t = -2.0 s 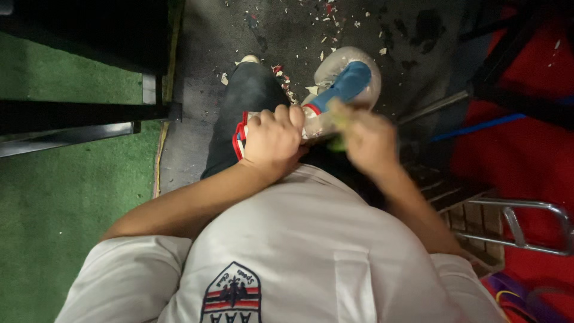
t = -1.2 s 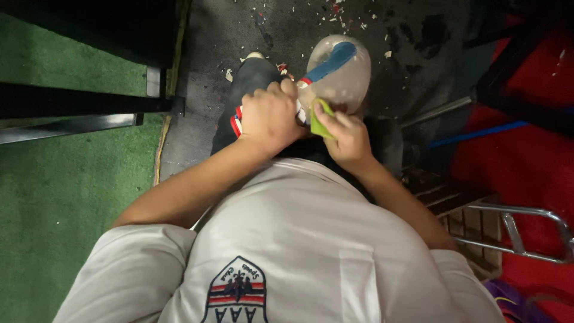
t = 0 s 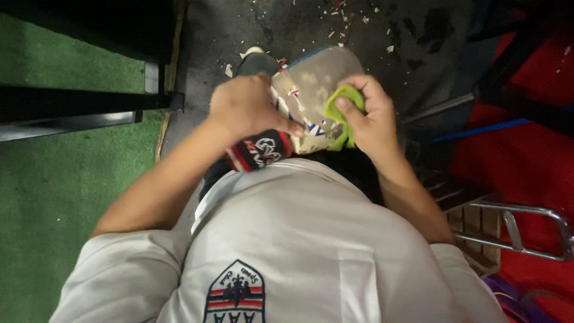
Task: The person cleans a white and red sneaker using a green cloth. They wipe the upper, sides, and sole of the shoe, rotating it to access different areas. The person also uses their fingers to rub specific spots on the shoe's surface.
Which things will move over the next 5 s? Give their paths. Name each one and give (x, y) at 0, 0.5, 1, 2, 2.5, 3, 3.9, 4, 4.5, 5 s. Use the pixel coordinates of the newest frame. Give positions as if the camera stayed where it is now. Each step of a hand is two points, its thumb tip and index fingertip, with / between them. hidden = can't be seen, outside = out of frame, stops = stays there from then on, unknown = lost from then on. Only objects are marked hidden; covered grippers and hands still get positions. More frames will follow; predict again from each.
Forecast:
worn beige and red boxing glove: (303, 108) (315, 103) (321, 99) stops
green cloth: (343, 112) (398, 118) (346, 110) (343, 118) (342, 116) (343, 119) (346, 115) (337, 122) stops
left hand: (302, 134)/(264, 94) (314, 145)/(272, 104) (312, 147)/(290, 106) (317, 148)/(292, 106) (314, 149)/(291, 106) (314, 149)/(291, 106) (314, 146)/(290, 108) (314, 143)/(291, 107) (310, 140)/(289, 107) (317, 147)/(289, 106)
right hand: (339, 96)/(340, 83) (405, 97)/(419, 98) (325, 102)/(337, 92) (329, 106)/(331, 101) (330, 107)/(329, 104) (326, 114)/(328, 107) (330, 111)/(329, 103) (324, 121)/(321, 113) (332, 121)/(322, 112) (334, 119)/(325, 108)

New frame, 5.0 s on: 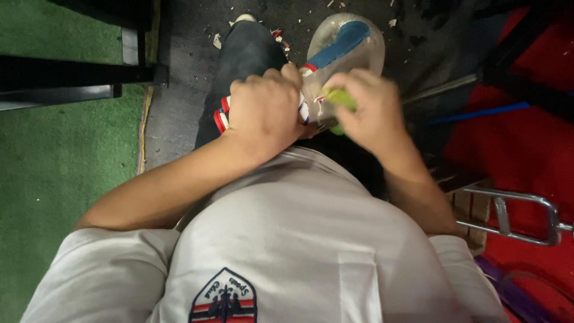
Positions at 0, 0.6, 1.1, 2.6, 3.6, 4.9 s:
green cloth: (340, 100) (339, 112) (342, 108) (351, 105) (351, 102) (326, 105)
left hand: (315, 132)/(285, 85) (311, 129)/(288, 87) (310, 133)/(288, 87) (315, 131)/(284, 87) (318, 131)/(279, 87) (306, 120)/(282, 86)
right hand: (336, 102)/(326, 89) (331, 102)/(327, 95) (332, 101)/(329, 95) (352, 100)/(337, 88) (351, 94)/(340, 83) (333, 110)/(320, 89)

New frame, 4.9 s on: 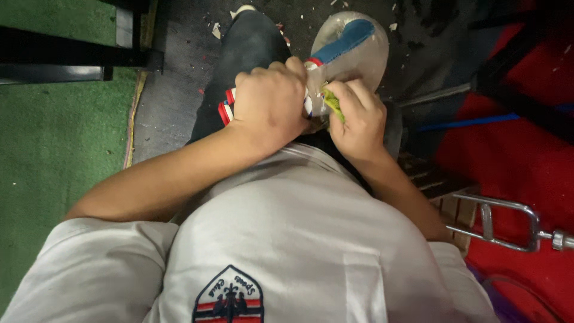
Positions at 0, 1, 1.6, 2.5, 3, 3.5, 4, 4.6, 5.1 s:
worn beige and red boxing glove: (327, 74) (325, 76) (325, 76) (324, 72) (328, 65) (327, 66) (314, 74) (297, 69) (286, 67)
green cloth: (333, 103) (344, 113) (343, 111) (319, 106) (325, 92) (326, 97) (447, 152) (370, 126) (329, 69)
left hand: (309, 117)/(288, 81) (309, 120)/(287, 78) (304, 107)/(286, 77) (300, 105)/(285, 78) (296, 101)/(286, 75) (295, 103)/(284, 75) (311, 114)/(268, 63) (290, 93)/(249, 58) (282, 86)/(248, 58)
right hand: (339, 109)/(328, 87) (345, 106)/(333, 99) (341, 107)/(330, 96) (323, 105)/(314, 90) (326, 94)/(315, 81) (325, 92)/(315, 84) (507, 144)/(503, 165) (400, 132)/(406, 123) (329, 90)/(333, 77)

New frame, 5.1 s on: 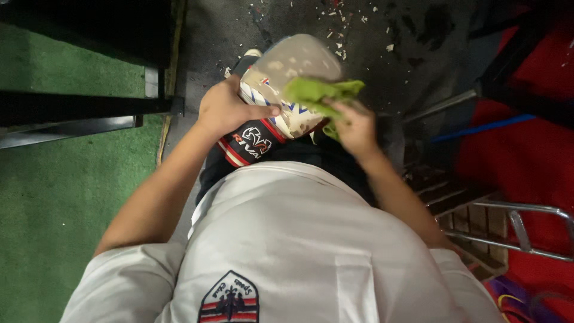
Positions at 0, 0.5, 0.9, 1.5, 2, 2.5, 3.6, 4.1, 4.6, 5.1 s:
green cloth: (321, 95) (327, 95) (337, 83) (333, 86) (343, 79) (331, 81) (327, 82) stops
right hand: (324, 113)/(325, 101) (323, 123)/(331, 130) (321, 108)/(335, 118) (328, 109)/(343, 124) (352, 90)/(348, 109) (338, 91)/(340, 98) (331, 99)/(336, 105) (331, 106)/(334, 106) (329, 102)/(335, 112) (328, 105)/(336, 111)

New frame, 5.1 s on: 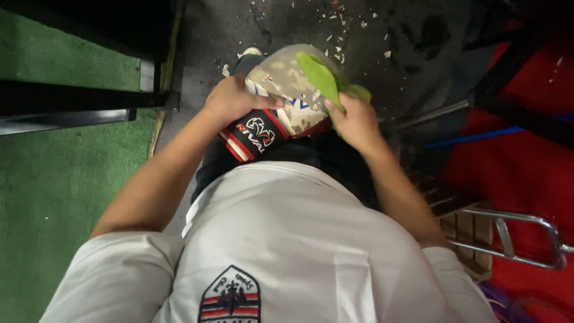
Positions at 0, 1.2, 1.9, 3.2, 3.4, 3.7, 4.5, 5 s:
worn beige and red boxing glove: (283, 99) (280, 98) (281, 98) (355, 96) (403, 119) (383, 165) (400, 152) (378, 130)
green cloth: (326, 81) (329, 92) (335, 96) (448, 60) (486, 43) (389, 101) (510, 169) (417, 150)
left hand: (282, 105)/(253, 92) (280, 105)/(252, 91) (280, 103)/(256, 91) (329, 165)/(315, 129) (359, 200)/(364, 151) (330, 120)/(306, 105) (383, 144)/(393, 88) (406, 106)/(366, 67)
right hand: (327, 104)/(335, 111) (332, 112)/(342, 122) (341, 116)/(352, 123) (427, 88)/(433, 70) (455, 66)/(474, 39) (373, 141)/(385, 110) (556, 198)/(569, 191) (404, 148)/(411, 144)

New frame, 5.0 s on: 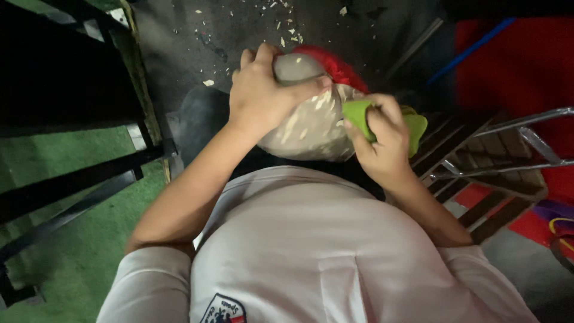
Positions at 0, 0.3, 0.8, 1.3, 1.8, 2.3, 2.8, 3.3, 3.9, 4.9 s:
worn beige and red boxing glove: (318, 112) (311, 109) (309, 110) (306, 111) stops
green cloth: (363, 117) (353, 123) (350, 122) (348, 119) (347, 117) (343, 114) (366, 110) (360, 115) stops
left hand: (327, 81)/(284, 57) (324, 79)/(277, 63) (321, 81)/(273, 65) (320, 84)/(271, 74) (320, 84)/(269, 68) (320, 86)/(270, 70) (317, 86)/(274, 68) (318, 86)/(273, 70) (314, 84)/(270, 72) (316, 86)/(274, 72)
right hand: (348, 121)/(358, 112) (347, 126)/(347, 122) (341, 129)/(351, 125) (343, 128)/(347, 117) (353, 124)/(352, 118) (355, 125)/(348, 117) (362, 111)/(363, 107) (360, 119)/(359, 114) (365, 119)/(364, 112) (364, 120)/(362, 110)

